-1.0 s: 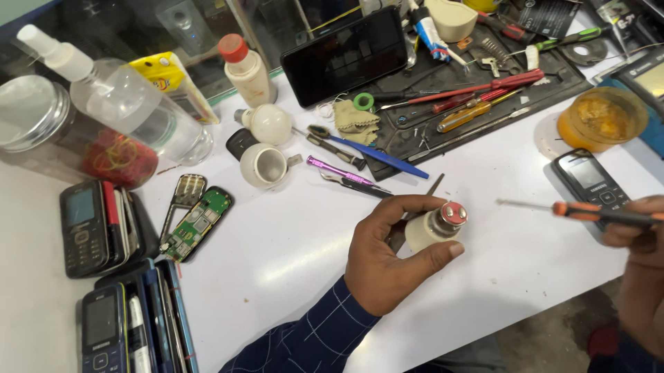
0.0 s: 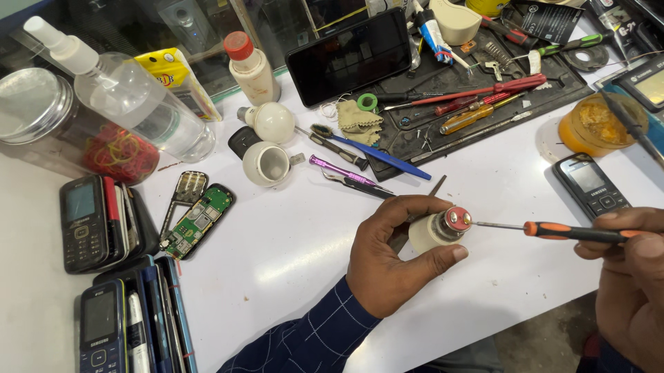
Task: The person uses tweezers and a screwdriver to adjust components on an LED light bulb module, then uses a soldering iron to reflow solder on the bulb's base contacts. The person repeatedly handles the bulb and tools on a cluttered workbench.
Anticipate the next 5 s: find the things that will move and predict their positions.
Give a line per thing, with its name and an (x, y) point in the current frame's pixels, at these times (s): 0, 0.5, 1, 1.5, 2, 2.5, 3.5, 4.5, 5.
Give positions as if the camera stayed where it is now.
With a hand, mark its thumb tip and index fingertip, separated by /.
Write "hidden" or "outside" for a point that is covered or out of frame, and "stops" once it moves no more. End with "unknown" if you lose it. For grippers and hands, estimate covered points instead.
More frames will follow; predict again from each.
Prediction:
white LED bulb body with red base cap: (439, 229) (449, 240) (448, 239) (448, 238) (446, 238) (449, 239) (395, 223) (396, 228) (403, 232)
orange and black screwdriver: (560, 231) (558, 231) (558, 234) (557, 233) (559, 234) (567, 234) (531, 190) (502, 174) (502, 174)
soldering iron with blue and yellow handle: (645, 143) (651, 153) (654, 153) (656, 151) (658, 143) (656, 105) (611, 203) (612, 227) (610, 260)
left hand: (463, 256)/(450, 212) (454, 263)/(471, 221) (453, 261)/(470, 218) (448, 261)/(471, 213) (447, 261)/(469, 211) (449, 262)/(471, 211) (410, 239)/(393, 205) (422, 245)/(397, 207) (419, 252)/(414, 210)
right hand: (640, 238)/(620, 246) (634, 236)/(616, 243) (640, 236)/(620, 244) (617, 242)/(613, 238) (611, 243)/(612, 238) (619, 242)/(619, 235) (545, 207)/(603, 191) (585, 260)/(592, 252) (618, 284)/(622, 286)

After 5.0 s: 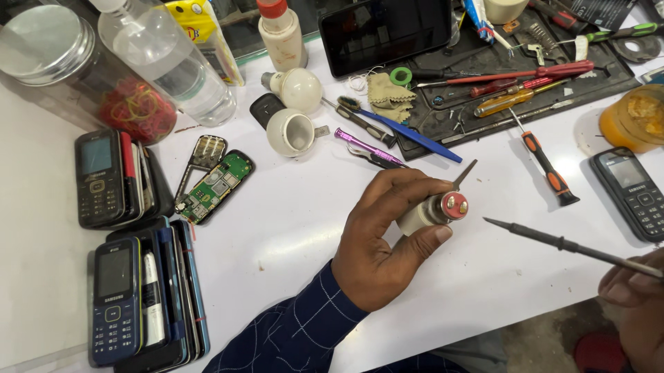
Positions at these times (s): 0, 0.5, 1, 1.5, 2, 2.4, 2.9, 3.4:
soldering iron with blue and yellow handle: (622, 263) (633, 263) (622, 283) (621, 284) (620, 279) (619, 282) (620, 280) (614, 279)
right hand: (628, 287)/(632, 289) (616, 274)/(616, 273) (611, 295)/(609, 298) (620, 290)/(607, 294) (613, 302)/(609, 308) (615, 292)/(617, 297) (609, 297)/(608, 303) (630, 314)/(613, 293)

